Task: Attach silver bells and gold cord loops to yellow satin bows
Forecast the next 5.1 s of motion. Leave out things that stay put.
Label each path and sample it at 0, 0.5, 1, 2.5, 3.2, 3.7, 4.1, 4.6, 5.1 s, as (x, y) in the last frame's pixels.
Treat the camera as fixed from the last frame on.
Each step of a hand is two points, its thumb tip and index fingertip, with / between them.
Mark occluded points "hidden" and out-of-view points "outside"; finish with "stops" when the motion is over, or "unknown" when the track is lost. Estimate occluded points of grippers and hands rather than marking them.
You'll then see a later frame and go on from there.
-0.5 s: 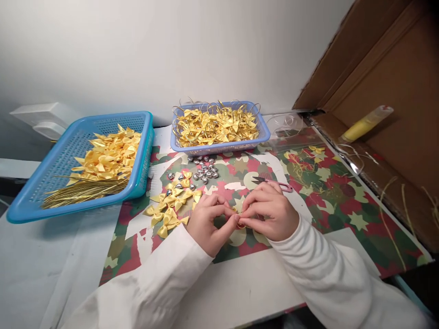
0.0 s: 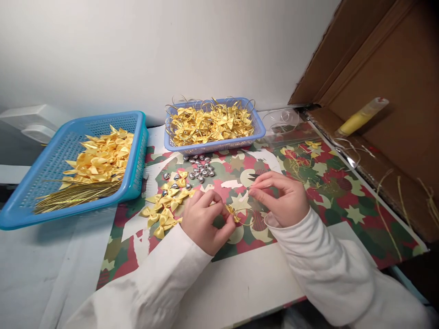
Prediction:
sewing needle with yellow thread: (248, 189) (246, 190) (240, 188) (235, 179) (237, 177) (234, 172) stops
left hand: (231, 214)/(228, 222) (250, 200)/(245, 203) (242, 188)/(238, 193) (235, 177)/(232, 184) (238, 176)/(236, 182) (235, 171)/(233, 178) stops
right hand: (248, 190)/(251, 194) (247, 189)/(249, 192) (238, 205)/(240, 204) (239, 206)/(238, 206) (238, 211)/(238, 215) (238, 212)/(238, 218) (237, 214)/(237, 218) (237, 213)/(237, 217) (233, 212)/(234, 216)

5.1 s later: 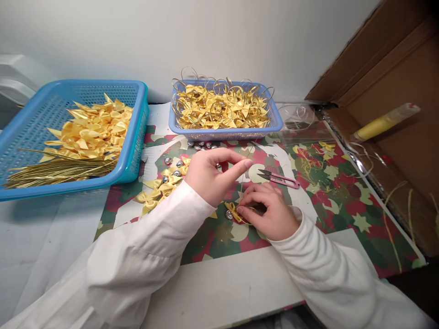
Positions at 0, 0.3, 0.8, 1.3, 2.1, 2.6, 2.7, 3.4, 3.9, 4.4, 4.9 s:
yellow satin bow with silver bell and gold loop: (233, 212) (233, 211) (231, 210) (230, 210) (226, 212) (223, 207) (223, 206) (228, 195) stops
pink thread snips: (278, 178) (278, 178) (278, 178) (278, 178) (278, 178) (278, 178) (278, 178) (275, 178) (273, 177) (252, 192) (250, 193)
sewing needle with yellow thread: (251, 162) (250, 160) (248, 157) (250, 155) (248, 151) (239, 141) (229, 134) (219, 132) stops
left hand: (253, 162)/(248, 170) (251, 159)/(247, 166) (250, 157)/(247, 164) (260, 159)/(253, 165) (261, 158)/(254, 163) (253, 145)/(244, 154) (245, 138)/(237, 149) (234, 134)/(226, 145) (233, 134)/(227, 146) (236, 133)/(228, 147) (238, 133)/(229, 147)
right hand: (239, 207)/(240, 212) (239, 208)/(240, 212) (240, 210)/(238, 213) (238, 211)/(233, 205) (231, 213)/(231, 207) (231, 206)/(228, 209) (231, 206)/(229, 208) (271, 178)/(276, 178) (271, 178)/(276, 177) (254, 194)/(256, 193) (251, 193)/(255, 194)

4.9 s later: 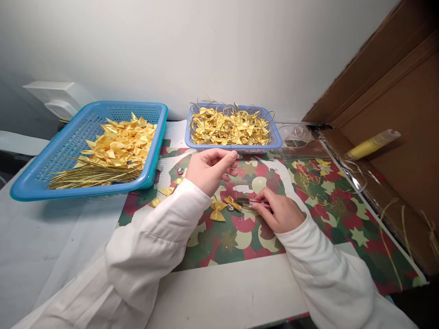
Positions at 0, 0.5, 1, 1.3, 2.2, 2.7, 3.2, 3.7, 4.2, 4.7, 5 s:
yellow satin bow with silver bell and gold loop: (233, 204) (233, 204) (233, 204) (231, 210) (226, 244) (219, 210) (224, 214) (229, 215) (229, 214) (226, 217) (228, 218)
pink thread snips: (254, 203) (254, 203) (273, 188) stops
left hand: (246, 151)/(237, 161) (243, 151)/(236, 161) (234, 182)/(230, 178) (230, 202)/(220, 200) (247, 225)/(242, 242) (222, 196)/(220, 195) (222, 210)/(221, 200) (226, 221)/(225, 210) (226, 218)/(222, 210) (227, 218)/(223, 222) (222, 219)/(225, 227)
right hand: (254, 202)/(258, 204) (255, 202)/(259, 205) (268, 189)/(271, 187) (247, 204)/(245, 202) (257, 231)/(236, 237) (232, 218)/(244, 223) (229, 217)/(235, 225) (239, 217)/(236, 226) (239, 214)/(243, 228) (237, 215)/(240, 226) (234, 215)/(239, 226)

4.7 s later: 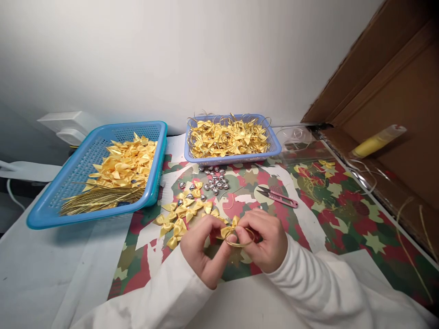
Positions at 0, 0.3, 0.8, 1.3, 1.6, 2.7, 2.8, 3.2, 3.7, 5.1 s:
left hand: (230, 234)/(226, 237) (225, 234)/(230, 242) (227, 229)/(222, 246) (222, 229)/(216, 245) (231, 236)/(229, 230) (227, 229)/(227, 239) (228, 226)/(227, 240) (225, 221)/(221, 232) (231, 225)/(222, 231) (232, 241)/(227, 230)
right hand: (240, 229)/(244, 241) (237, 230)/(243, 240) (241, 227)/(244, 226) (239, 220)/(249, 241) (242, 224)/(243, 240) (239, 235)/(250, 248) (239, 236)/(249, 248) (242, 236)/(247, 244) (242, 229)/(243, 234) (273, 195)/(282, 195)

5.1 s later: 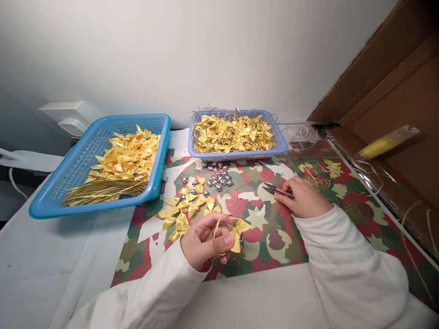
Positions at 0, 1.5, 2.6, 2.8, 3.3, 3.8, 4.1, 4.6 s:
yellow satin bow with silver bell and gold loop: (237, 234) (235, 228) (236, 227) (236, 227) (234, 229) (232, 223) (233, 224) (233, 226)
pink thread snips: (280, 192) (265, 219) (259, 223) (259, 224) (263, 217) (260, 226) stops
left hand: (237, 238)/(231, 227) (241, 234)/(230, 223) (230, 243)/(244, 242) (230, 242)/(243, 243) (232, 237)/(231, 235) (239, 229)/(229, 222) stops
right hand: (276, 194)/(285, 193) (263, 225)/(270, 221) (258, 228)/(265, 227) (259, 227)/(264, 226) (261, 221)/(267, 221) (260, 231)/(266, 225) (258, 231)/(264, 227) (259, 228)/(265, 233)

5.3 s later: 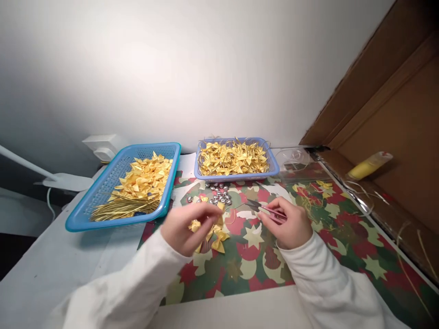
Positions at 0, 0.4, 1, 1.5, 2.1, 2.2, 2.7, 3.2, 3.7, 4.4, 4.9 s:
yellow satin bow with silver bell and gold loop: (195, 226) (213, 153) hidden hidden hidden hidden hidden hidden hidden hidden hidden
pink thread snips: (265, 210) (263, 209) (270, 210) (276, 211) (276, 211) (276, 211) (276, 211) (276, 211) (276, 211) (271, 208) (244, 236)
sewing needle with yellow thread: hidden hidden (241, 207) hidden hidden hidden (233, 231) (235, 240) (238, 239) (235, 243) (233, 242)
left hand: (220, 221)/(226, 220) (218, 152)/(219, 156) (214, 211)/(214, 206) (214, 246)/(215, 239) (217, 249)/(218, 252) (226, 255)/(228, 256) (233, 229)/(236, 232) (238, 246)/(236, 255) (233, 247)/(230, 259) (232, 239)/(228, 250) (229, 236)/(226, 248)
right hand: (261, 212)/(269, 212) (260, 209)/(265, 211) (258, 213)/(260, 212) (239, 231)/(241, 230) (234, 229)/(238, 235) (236, 224)/(240, 232) (232, 238)/(235, 243) (234, 236)/(234, 237) (244, 232)/(245, 236) (265, 210)/(271, 205) (244, 234)/(246, 238)

